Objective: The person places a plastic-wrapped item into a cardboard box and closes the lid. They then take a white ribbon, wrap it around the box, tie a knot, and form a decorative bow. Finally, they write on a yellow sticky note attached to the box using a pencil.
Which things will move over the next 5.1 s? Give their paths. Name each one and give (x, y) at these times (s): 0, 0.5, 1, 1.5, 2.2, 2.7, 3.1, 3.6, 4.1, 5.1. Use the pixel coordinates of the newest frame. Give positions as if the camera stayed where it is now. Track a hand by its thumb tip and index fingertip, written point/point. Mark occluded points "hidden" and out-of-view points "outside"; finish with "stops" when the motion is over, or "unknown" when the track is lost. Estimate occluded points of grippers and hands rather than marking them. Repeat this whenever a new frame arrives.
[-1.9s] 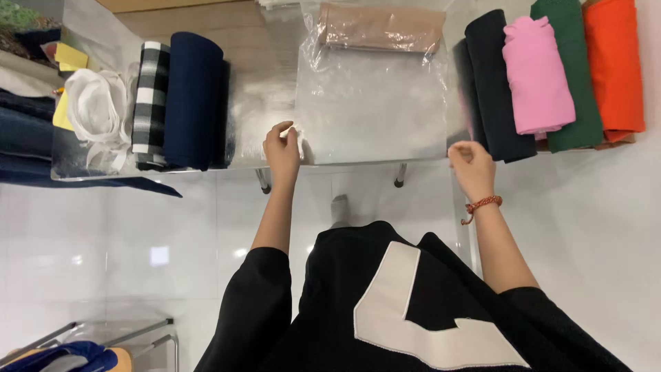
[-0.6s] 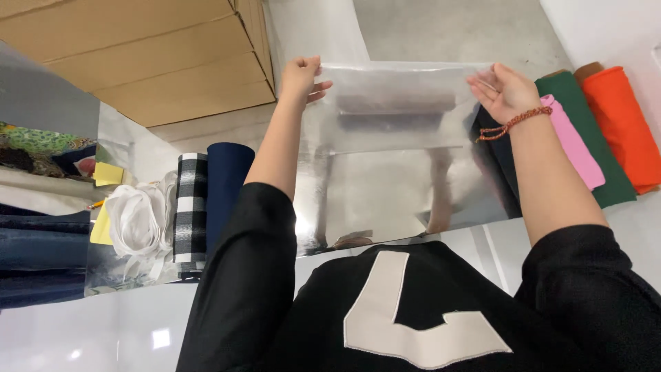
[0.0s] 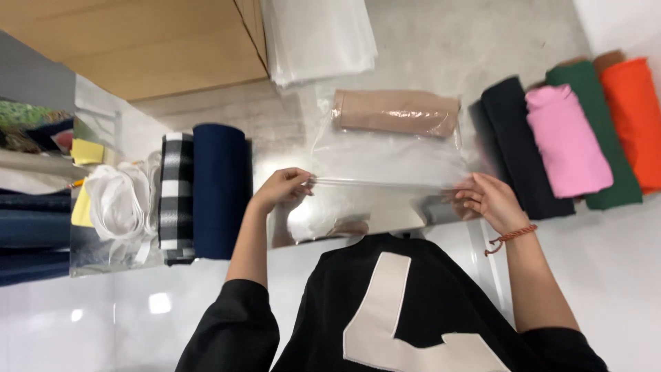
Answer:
beige fabric roll in clear plastic bag: (390, 136) (390, 148) (389, 159) (387, 160) (386, 158) (385, 161) (385, 161) (384, 161) (384, 165) (424, 159)
left hand: (309, 175)/(313, 179) (312, 182)/(311, 188) (349, 173)/(345, 159) (367, 191)/(372, 165) (351, 187)/(341, 163) (311, 163)/(297, 159) (311, 161)/(304, 160) (312, 165)/(303, 160) (316, 165)/(301, 158) (322, 138)/(316, 129)
right hand: (473, 175)/(467, 178) (464, 191)/(463, 197) (427, 176)/(433, 168) (363, 189)/(361, 169) (421, 189)/(427, 168) (450, 174)/(461, 171) (450, 173)/(452, 174) (450, 176)/(450, 177) (446, 191)/(445, 192) (445, 174)/(450, 161)

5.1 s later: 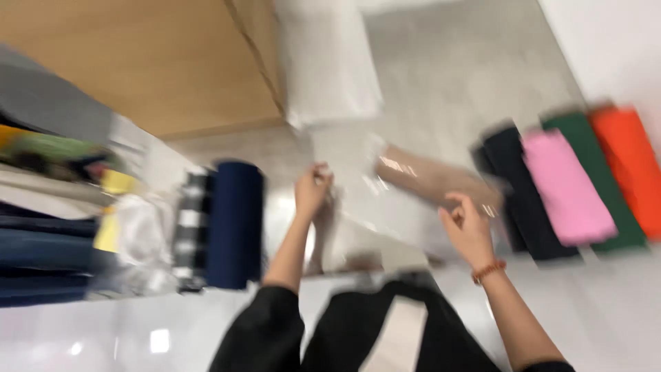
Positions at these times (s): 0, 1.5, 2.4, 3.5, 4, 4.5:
beige fabric roll in clear plastic bag: (423, 196) (422, 214) (422, 214) (422, 214) (422, 214) (430, 213)
brown cardboard box with hinged lid: hidden outside (402, 115) (402, 81) (390, 115) (390, 123)
left hand: (329, 175)/(324, 166) outside (318, 133)/(307, 126) (307, 125)/(304, 120) (325, 190)/(325, 185) (358, 208)/(344, 197)
right hand: (444, 212)/(450, 199) outside (493, 164)/(526, 147) outside (442, 88)/(435, 79) (487, 266)/(504, 261)

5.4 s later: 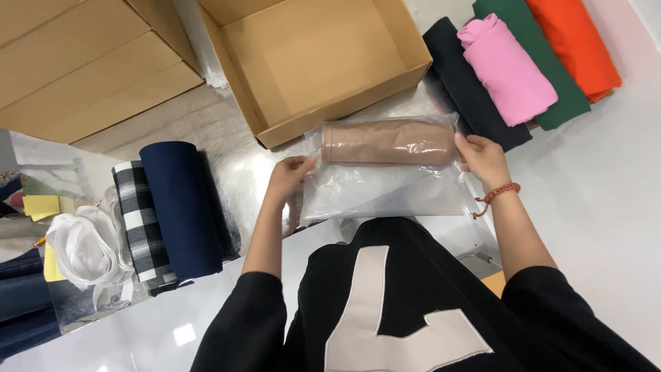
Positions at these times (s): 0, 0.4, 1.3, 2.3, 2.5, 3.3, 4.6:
beige fabric roll in clear plastic bag: (387, 165) (385, 167) (310, 34) (306, 54) (306, 54) (306, 54) hidden
brown cardboard box with hinged lid: (315, 57) (315, 57) (315, 57) (313, 42) (313, 49) (306, 47) (315, 79)
left hand: (319, 155)/(306, 159) (325, 152)/(314, 148) (245, 41)/(245, 47) (247, 136)/(233, 120) (242, 137)/(228, 122) (235, 136)/(223, 123) (247, 136)/(236, 134)
right hand: (452, 133)/(467, 138) (434, 144)/(451, 138) outside outside outside outside (398, 93)/(407, 78)

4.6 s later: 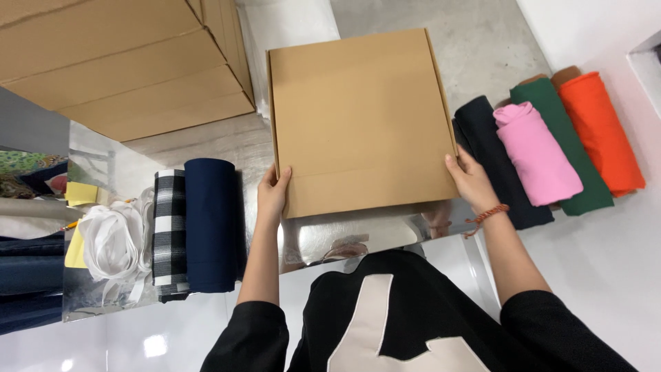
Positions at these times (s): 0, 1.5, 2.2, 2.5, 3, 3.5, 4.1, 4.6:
brown cardboard box with hinged lid: (362, 124) (383, 64) (388, 127) (369, 148) (366, 164) stops
white ribbon: (109, 242) (109, 242) (109, 242) (109, 242) (109, 242) (120, 235) (84, 289) outside
left hand: (291, 164)/(279, 159) (202, 77)/(193, 33) (226, 142)/(234, 134) (286, 189)/(286, 184) (210, 214)/(212, 207) (123, 283)/(123, 270) (0, 328)/(26, 325) outside
right hand: (439, 152)/(448, 140) (602, 11)/outside (569, 85)/(525, 77) (462, 146)/(457, 141) (285, 229)/(279, 199) (276, 235)/(277, 213) (273, 241)/(275, 217) outside

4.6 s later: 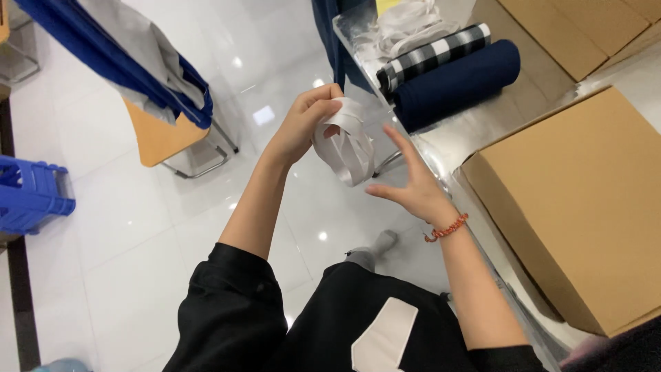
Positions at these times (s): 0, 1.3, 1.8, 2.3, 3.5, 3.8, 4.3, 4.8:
white ribbon: (345, 139) (342, 222) (334, 242) (373, 203) (381, 234) (347, 219) (357, 231) (412, 227)
left hand: (342, 102)/(331, 118) (311, 248)/(306, 250) (344, 254)/(339, 258) (327, 229)/(328, 208) (385, 242)/(411, 228) (310, 177)/(321, 178) (282, 192)/(258, 189) (387, 255)/(378, 249)
right hand: (367, 188)/(386, 128) (447, 226)/(451, 227) (347, 257)/(348, 236) (417, 208)/(396, 195) (418, 228)/(381, 231) (370, 268)/(371, 284) (411, 249)/(409, 227) (411, 232)/(405, 216)

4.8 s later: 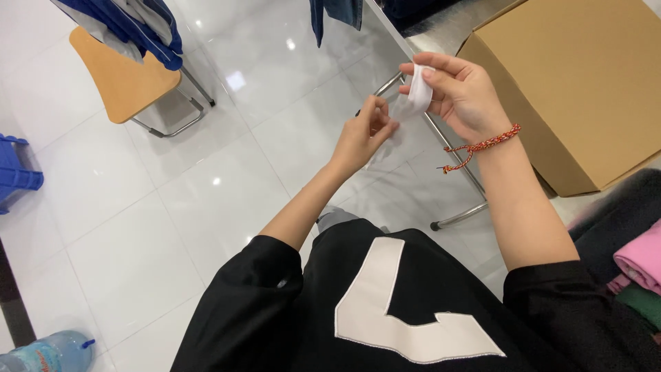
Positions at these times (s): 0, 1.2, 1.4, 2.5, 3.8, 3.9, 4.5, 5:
white ribbon: (417, 91) (470, 109) (492, 117) (406, 69) (379, 97) (381, 99) (396, 112) (502, 115)
left hand: (393, 124)/(384, 118) (342, 67)/(347, 57) (373, 82)/(388, 45) (389, 68)/(389, 68) (333, 33)/(340, 60) (331, 68)/(320, 89) (345, 53)/(333, 64) (432, 28)/(409, 29)
right hand: (422, 73)/(413, 62) (618, 140)/(631, 106) (610, 188)/outside (443, 79)/(407, 77) (466, 140)/(462, 148) (451, 132)/(448, 136) (450, 168)/(449, 183) (593, 207)/(587, 213)

